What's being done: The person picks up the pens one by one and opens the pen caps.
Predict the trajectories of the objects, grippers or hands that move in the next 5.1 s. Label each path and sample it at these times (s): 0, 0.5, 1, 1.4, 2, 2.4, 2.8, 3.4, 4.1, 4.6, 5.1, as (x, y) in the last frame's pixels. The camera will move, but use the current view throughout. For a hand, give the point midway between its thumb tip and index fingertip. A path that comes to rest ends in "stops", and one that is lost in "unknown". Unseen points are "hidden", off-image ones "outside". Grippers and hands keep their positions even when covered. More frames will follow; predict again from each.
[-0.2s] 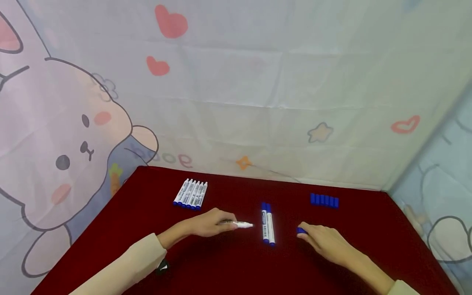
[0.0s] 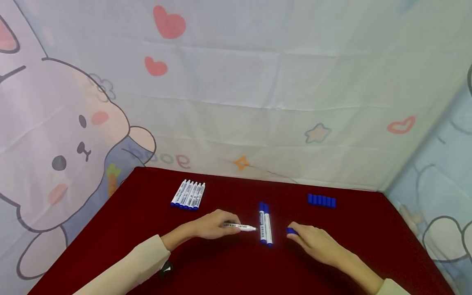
white marker pen: (237, 226) (233, 223) (216, 216) (201, 206) (183, 192) (179, 188) (174, 189) stops
blue pen cap: (291, 231) (292, 236) (292, 245) (291, 247) (291, 248) (292, 247) (292, 248) (292, 249) (291, 250) (293, 248) (309, 229)
left hand: (238, 225) (232, 223) (219, 214) (205, 204) (189, 186) (183, 181) (178, 183) (178, 186) (177, 188) (179, 183) (195, 191)
right hand: (283, 230) (285, 233) (283, 240) (282, 241) (282, 244) (283, 244) (283, 244) (283, 245) (282, 245) (285, 242) (299, 225)

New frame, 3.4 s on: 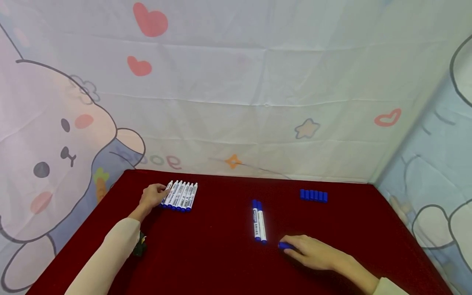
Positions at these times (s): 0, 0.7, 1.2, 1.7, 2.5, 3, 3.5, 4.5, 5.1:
blue pen cap: (285, 245) (284, 246) (286, 244) (301, 224) (335, 191) (337, 192) (330, 195) stops
left hand: (170, 187) (170, 189) (171, 184) (188, 192) (213, 214) (218, 218) (222, 220) (232, 220) (231, 218)
right hand: (277, 241) (276, 242) (278, 239) (292, 221) (326, 190) (327, 188) (324, 191) (324, 192) (323, 195)

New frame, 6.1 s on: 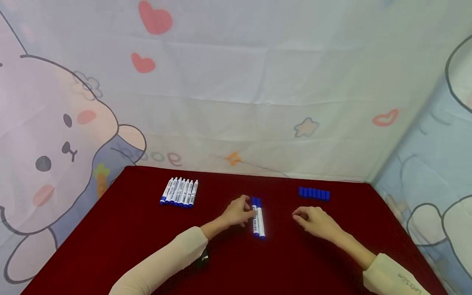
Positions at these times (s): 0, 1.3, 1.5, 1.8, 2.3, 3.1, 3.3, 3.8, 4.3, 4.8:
white marker pen: (255, 221) (232, 217) (229, 218) (227, 222) (233, 224) (246, 232) (246, 234) (250, 233) (218, 219) (217, 221)
blue pen cap: (254, 201) (245, 201) (243, 203) (245, 209) (252, 217) (266, 233) (266, 237) (268, 235) (301, 217) (287, 223)
left hand: (251, 202) (238, 206) (237, 208) (236, 213) (238, 218) (249, 228) (249, 230) (255, 232) (223, 218) (222, 215)
right hand: (290, 213) (283, 219) (283, 220) (282, 221) (279, 223) (258, 234) (258, 238) (260, 234) (290, 217) (280, 220)

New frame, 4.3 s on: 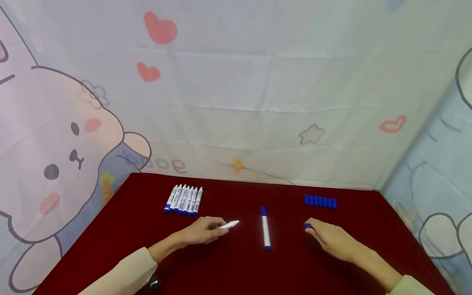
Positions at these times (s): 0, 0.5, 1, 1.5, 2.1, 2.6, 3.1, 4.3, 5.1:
white marker pen: (223, 228) (221, 229) (214, 224) (204, 218) (183, 203) (170, 198) (162, 194) (167, 195) (167, 197)
blue pen cap: (308, 226) (294, 232) (293, 241) (292, 244) (291, 247) (291, 248) (291, 248) (292, 250) (296, 253)
left hand: (228, 226) (226, 223) (219, 217) (209, 209) (188, 193) (173, 188) (168, 187) (170, 190) (169, 191)
right hand: (297, 226) (286, 229) (285, 237) (283, 240) (282, 242) (282, 244) (282, 244) (283, 245) (287, 248)

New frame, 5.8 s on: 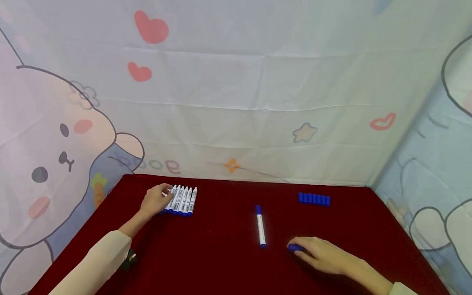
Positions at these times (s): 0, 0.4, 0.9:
blue pen cap: (295, 247) (304, 241) (314, 228)
left hand: (175, 189) (192, 196) (209, 208)
right hand: (286, 242) (293, 237) (304, 225)

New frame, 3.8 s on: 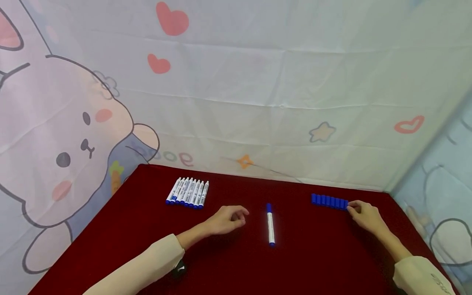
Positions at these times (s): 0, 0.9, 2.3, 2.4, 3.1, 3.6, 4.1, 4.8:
white marker pen: (271, 229) (271, 229) (253, 228) (251, 229) (256, 229) (260, 234) (265, 232) hidden
blue pen cap: (269, 208) (269, 208) (271, 213) (269, 213) (275, 230) (279, 237) (282, 237) hidden
left hand: (244, 214) (262, 207) (263, 215) (262, 215) (263, 224) (267, 233) (270, 230) unknown
right hand: (339, 203) (313, 211) (305, 222) (304, 223) (293, 224) (276, 232) (274, 237) unknown

